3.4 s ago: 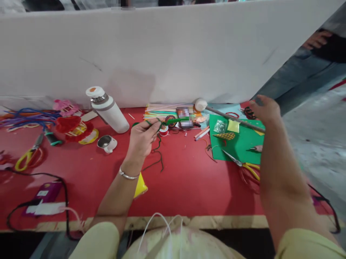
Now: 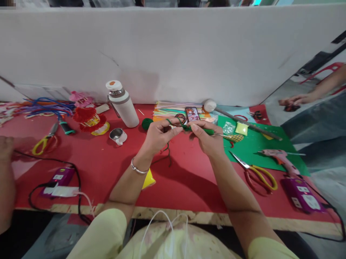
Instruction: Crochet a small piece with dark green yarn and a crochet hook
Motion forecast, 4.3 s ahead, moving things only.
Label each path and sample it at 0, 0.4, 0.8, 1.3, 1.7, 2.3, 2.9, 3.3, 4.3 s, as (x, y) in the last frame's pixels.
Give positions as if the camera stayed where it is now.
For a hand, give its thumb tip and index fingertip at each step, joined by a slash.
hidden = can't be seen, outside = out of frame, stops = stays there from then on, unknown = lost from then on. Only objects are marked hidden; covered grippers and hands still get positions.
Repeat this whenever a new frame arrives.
left hand: (183, 129)/(183, 123) (182, 128)/(180, 123) (181, 130)/(180, 123) (179, 128)/(178, 125) (175, 127)/(177, 125) (178, 128)/(179, 124) (182, 127)/(180, 124) (183, 125)/(179, 125) (185, 128)/(179, 126)
right hand: (191, 125)/(188, 124) (191, 127)/(187, 125) (188, 132)/(184, 127) (192, 126)/(188, 124) (192, 126)/(187, 124) (196, 123)/(191, 123) (187, 133)/(191, 128) (187, 133)/(188, 128) (185, 136)/(188, 130)

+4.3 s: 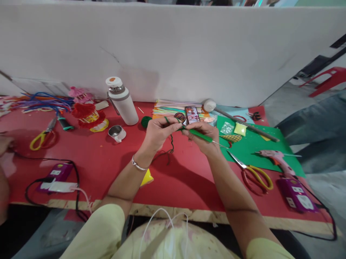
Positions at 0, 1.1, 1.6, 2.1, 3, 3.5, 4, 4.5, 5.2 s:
left hand: (184, 125)/(178, 124) (186, 127)/(179, 126) (184, 124)/(182, 125) (183, 126)/(180, 129) (187, 133)/(184, 119) (185, 136)/(184, 128) (183, 134)/(182, 127) (179, 134)/(180, 126) (180, 131)/(181, 127)
right hand: (183, 133)/(187, 128) (193, 128)/(189, 126) (190, 129)/(188, 126) (192, 127)/(188, 125) (186, 132)/(187, 127) (190, 134)/(189, 129) (188, 136)/(188, 130) (198, 128)/(190, 126) (196, 130)/(191, 127)

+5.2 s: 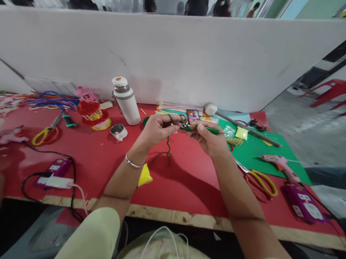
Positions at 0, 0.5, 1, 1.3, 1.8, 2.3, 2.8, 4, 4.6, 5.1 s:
left hand: (182, 127)/(183, 123) (183, 130)/(183, 123) (183, 130)/(183, 123) (185, 129)/(185, 124) (185, 127)/(183, 124) (186, 128)/(184, 124) (185, 128)/(182, 123) (189, 132)/(186, 121) (189, 128)/(187, 125) unknown
right hand: (198, 125)/(193, 124) (199, 123)/(194, 123) (198, 126)/(194, 125) (196, 127)/(193, 126) (197, 122)/(191, 125) (191, 128)/(191, 124) (190, 133)/(196, 127) (194, 128)/(192, 126) (191, 132)/(191, 128) (193, 132)/(191, 119)

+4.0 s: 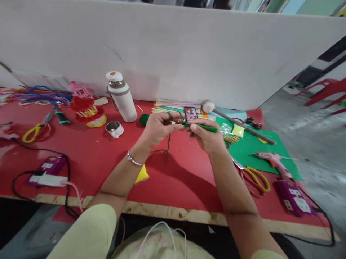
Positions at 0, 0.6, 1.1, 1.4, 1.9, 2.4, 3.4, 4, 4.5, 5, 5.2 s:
right hand: (190, 125)/(189, 123) (187, 130)/(188, 125) (190, 129)/(188, 116) (184, 130)/(186, 124) (190, 128)/(193, 123) (188, 128)/(189, 125) (195, 121)/(194, 123) (195, 121)/(194, 123) (194, 123)/(194, 125) (195, 119)/(193, 122) (195, 119)/(193, 122)

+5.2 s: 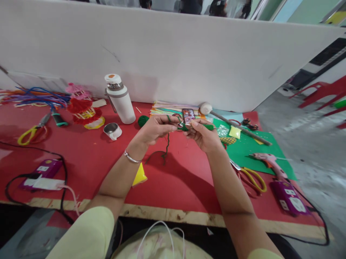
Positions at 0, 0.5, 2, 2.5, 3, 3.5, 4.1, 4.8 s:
right hand: (192, 121)/(191, 124) (192, 124)/(191, 126) (192, 127)/(192, 129) (190, 127)/(190, 129) (187, 128)/(187, 131) (187, 127)/(185, 131) (189, 125)/(187, 128) (190, 123)/(191, 126)

